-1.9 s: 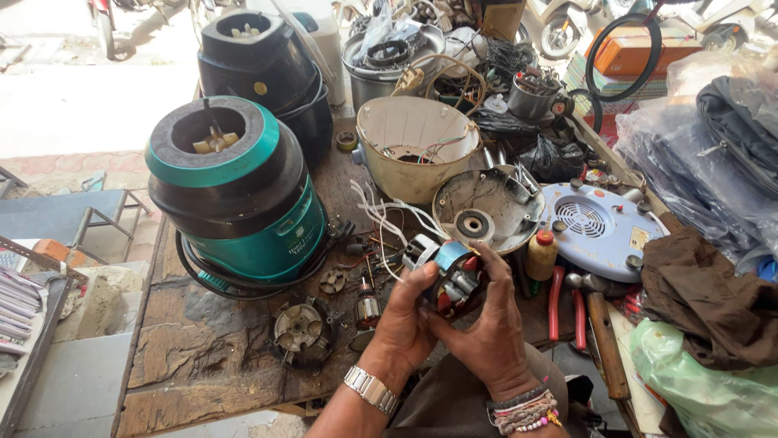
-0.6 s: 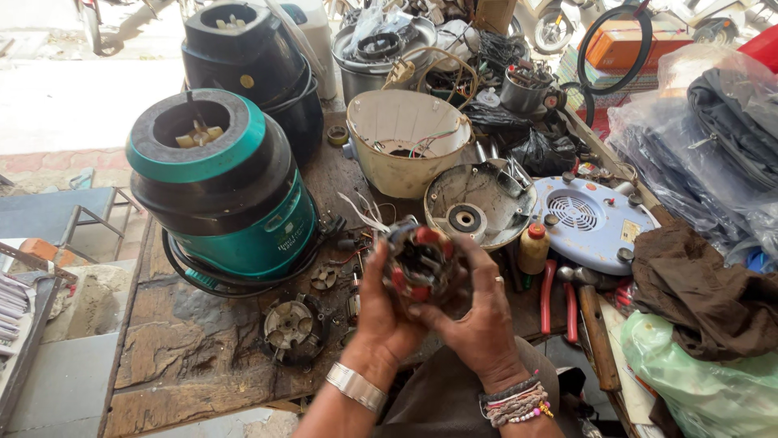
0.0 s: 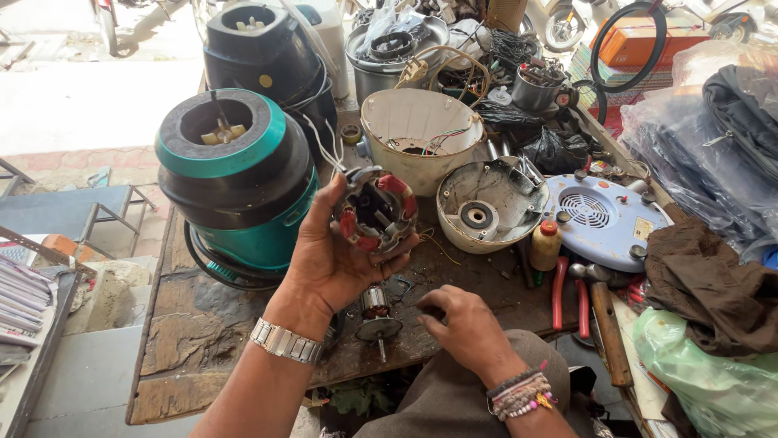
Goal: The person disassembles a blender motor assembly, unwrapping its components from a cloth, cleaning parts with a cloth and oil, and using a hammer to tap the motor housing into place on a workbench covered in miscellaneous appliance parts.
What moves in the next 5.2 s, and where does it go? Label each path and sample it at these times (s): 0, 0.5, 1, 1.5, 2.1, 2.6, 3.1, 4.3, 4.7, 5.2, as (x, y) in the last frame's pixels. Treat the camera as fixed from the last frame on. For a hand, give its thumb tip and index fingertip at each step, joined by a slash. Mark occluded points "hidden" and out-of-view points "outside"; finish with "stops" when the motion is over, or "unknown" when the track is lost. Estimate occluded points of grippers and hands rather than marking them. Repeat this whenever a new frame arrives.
motor stator with red coils and white wires: (374, 213) (339, 234) (338, 248) (352, 254) (347, 248) (348, 237) (359, 234) (352, 236) (362, 216) (370, 194)
motor rotor with shaft and fan disc: (377, 314) (377, 314) (377, 314) (377, 314) (377, 314) (377, 314) (380, 291) (374, 281) (405, 254) (423, 267)
left hand: (333, 179)/(390, 190) (296, 203)/(350, 214) (298, 219)/(351, 233) (313, 224)/(362, 241) (330, 229)/(346, 230) (325, 219)/(348, 222) (331, 218)/(360, 218) (329, 224)/(351, 222) (339, 202)/(361, 198) (368, 194)/(367, 174)
right hand: (420, 319)/(423, 307) (396, 282)/(386, 276) (384, 284)/(386, 272) (381, 288)/(383, 276) (391, 268)/(394, 267) (389, 263)/(385, 269) (407, 248)/(406, 254) (369, 310)/(396, 241) (404, 286)/(426, 224) (414, 289)/(438, 233)

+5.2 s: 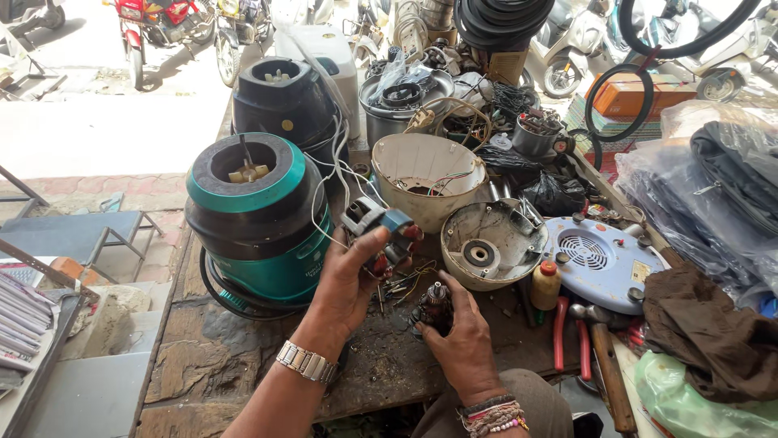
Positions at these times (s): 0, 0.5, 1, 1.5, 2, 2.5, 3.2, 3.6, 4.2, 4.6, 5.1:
motor stator with red coils and white wires: (382, 234) (415, 262) (437, 295) (439, 300) (440, 300) (438, 303) (405, 242) (409, 342) (413, 345) stops
motor rotor with shaft and fan disc: (434, 309) (436, 318) hidden hidden hidden hidden (453, 308) (492, 294) (485, 291) (525, 243) (477, 223)
left hand: (381, 234)/(379, 213) (443, 298)/(401, 212) (448, 327)/(428, 240) (448, 335)/(433, 249) (446, 335)/(435, 250) (446, 338)/(432, 252) (427, 285)/(378, 195) (423, 369)/(395, 297) (423, 386)/(403, 294) (459, 273)/(437, 207) (477, 251)/(460, 187)
right hand: (419, 327)/(444, 272) (415, 326)/(441, 287) (421, 325)/(460, 277) (429, 327)/(464, 282) (432, 328)/(465, 283) (438, 329)/(463, 282) (432, 318)/(451, 285) (464, 301)/(492, 276) (464, 300)/(487, 271) (495, 257)/(507, 217) (464, 239)/(464, 199)

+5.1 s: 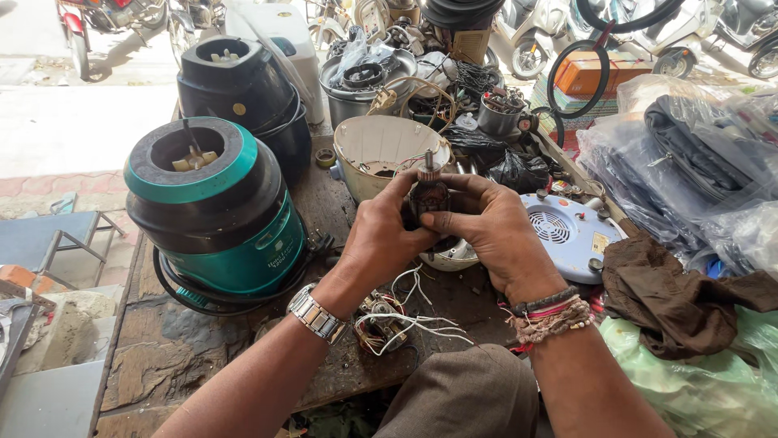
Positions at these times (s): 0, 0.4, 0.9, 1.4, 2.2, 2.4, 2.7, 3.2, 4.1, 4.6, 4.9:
motor rotor with shaft and fan disc: (429, 201) (411, 212) (415, 220) (421, 230) (425, 229) (426, 229) (418, 224) (423, 188) (461, 227) (459, 227) (470, 220)
oil bottle with red cap: (508, 265) (508, 265) (548, 208) (504, 152) (504, 154) (506, 152) (537, 215) (512, 295) stops
left hand: (442, 232)/(422, 168) (425, 244)/(414, 195) (425, 250)/(417, 194) (432, 262)/(424, 207) (434, 261)/(429, 208) (435, 262)/(429, 209) (429, 257)/(420, 203) (434, 222)/(423, 167) (468, 264)/(466, 196) (471, 263)/(467, 197) (456, 247)/(409, 162)
right hand: (427, 220)/(426, 180) (526, 257)/(545, 248) (525, 220)/(558, 199) (521, 166)/(497, 134) (524, 168)/(498, 140) (526, 166)/(498, 136) (520, 234)/(545, 210) (516, 302)/(537, 266) (493, 260)/(459, 242) (488, 259)/(457, 241) (499, 254)/(472, 241)

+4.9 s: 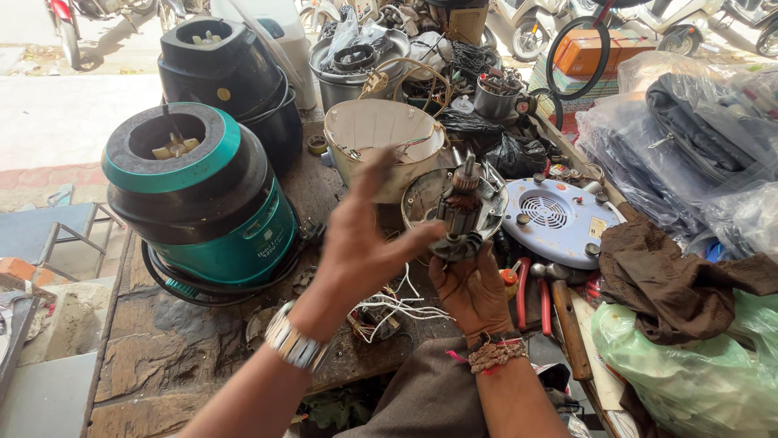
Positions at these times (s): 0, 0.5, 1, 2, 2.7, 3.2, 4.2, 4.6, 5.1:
motor stator with red coils and white wires: (374, 316) (376, 317) (353, 279) (475, 131) (486, 191) (488, 196) (489, 206) (488, 204) (481, 213)
motor rotor with shaft and fan disc: (461, 209) (467, 215) (471, 213) (457, 221) (466, 244) (473, 249) hidden hidden hidden
left hand: (441, 238)/(393, 150) (397, 345)/(363, 273) (379, 304)/(332, 244) (491, 191)/(467, 58) (489, 234)/(484, 125) (494, 244)/(483, 135) (488, 255)/(476, 130) (498, 244)/(471, 130) (497, 231)/(473, 149)
right hand: (490, 243)/(462, 230) (497, 246)/(456, 217) (499, 244)/(464, 213) (488, 243)/(454, 220) (496, 243)/(472, 220) (503, 249)/(476, 225) (499, 253)/(475, 238) (496, 249)/(477, 234) (494, 252)/(474, 228)

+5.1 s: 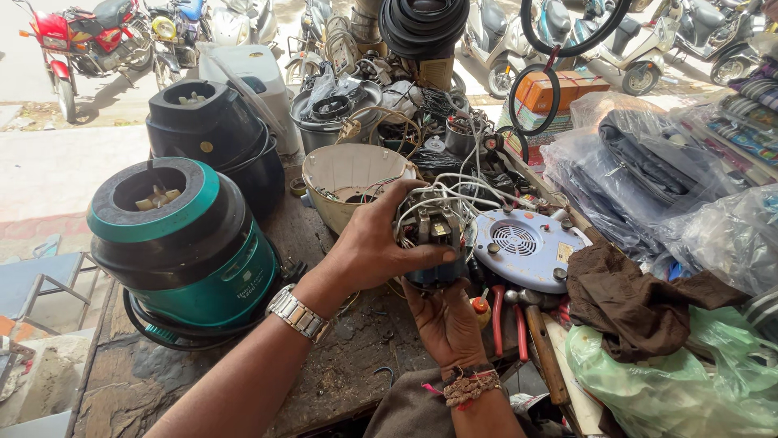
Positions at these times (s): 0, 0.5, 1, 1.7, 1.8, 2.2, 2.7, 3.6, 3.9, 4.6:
motor stator with red coils and white wires: (433, 247) (437, 247) (438, 248) (424, 249) (419, 253) (402, 257) (380, 275) (352, 311) (344, 313) (352, 314)
motor rotor with shaft and fan disc: hidden hidden hidden (427, 287) (425, 291) (414, 291) (407, 296) (375, 303) (364, 305) (379, 317)
left hand: (448, 263)/(425, 189) (447, 293)/(421, 183) (448, 292)/(417, 184) (441, 259)/(417, 191) (433, 258)/(410, 194) (407, 251)/(381, 205) (361, 251)/(363, 240) (323, 304)/(370, 297) (317, 308)/(361, 299) (320, 307)/(361, 299)
right hand: (457, 282)/(440, 260) (463, 285)/(454, 277) (460, 285)/(450, 277) (455, 282)/(430, 260) (452, 284)/(430, 261) (444, 282)/(414, 268) (417, 281)/(405, 283) (356, 349)/(372, 248) (339, 343)/(376, 252) (351, 350)/(390, 267)

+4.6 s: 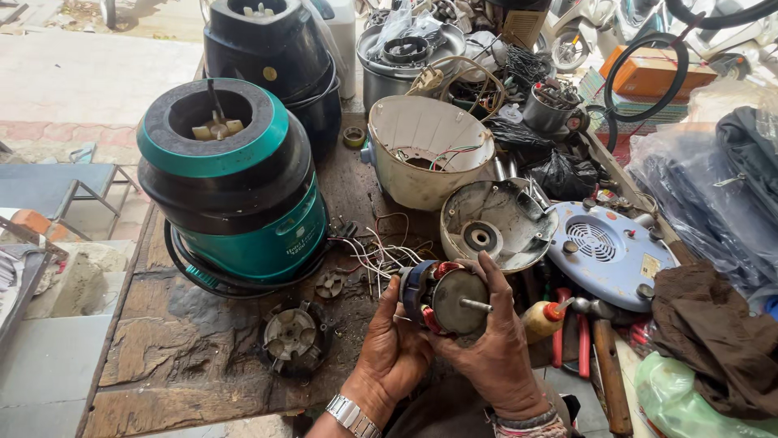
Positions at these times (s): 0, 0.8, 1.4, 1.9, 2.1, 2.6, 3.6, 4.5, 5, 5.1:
motor stator with red coils and white wires: (428, 293) (428, 294) (427, 297) (406, 305) (406, 304) (414, 313) (414, 315) (420, 312) (418, 312) (416, 317)
motor rotor with shaft and fan disc: (458, 302) (457, 312) (452, 310) (421, 314) (419, 321) (429, 333) (433, 340) stops
hammer with wooden handle: (608, 365) (608, 365) (608, 365) (608, 365) (606, 342) (577, 332) (630, 300) (547, 268) (525, 255) (591, 299)
pale blue vented base cover: (609, 254) (609, 254) (609, 254) (609, 254) (609, 254) (609, 254) (631, 255) (679, 292) stops
left hand: (391, 278)/(431, 275) (412, 294)/(437, 287) (398, 290)/(425, 280) (384, 293)/(407, 293) (384, 294)/(411, 290) (392, 301)/(410, 301) (400, 300)/(419, 302) (407, 297)/(423, 299) (402, 301)/(424, 302) (399, 298)/(420, 297)
right hand: (424, 332)/(487, 251) (420, 342)/(473, 256) (425, 340)/(458, 255) (596, 355)/(610, 334) (599, 373)/(622, 333) (622, 336)/(640, 317) (635, 292)/(627, 273) (555, 308)/(557, 247) (537, 309)/(537, 254) (602, 357)/(620, 303)

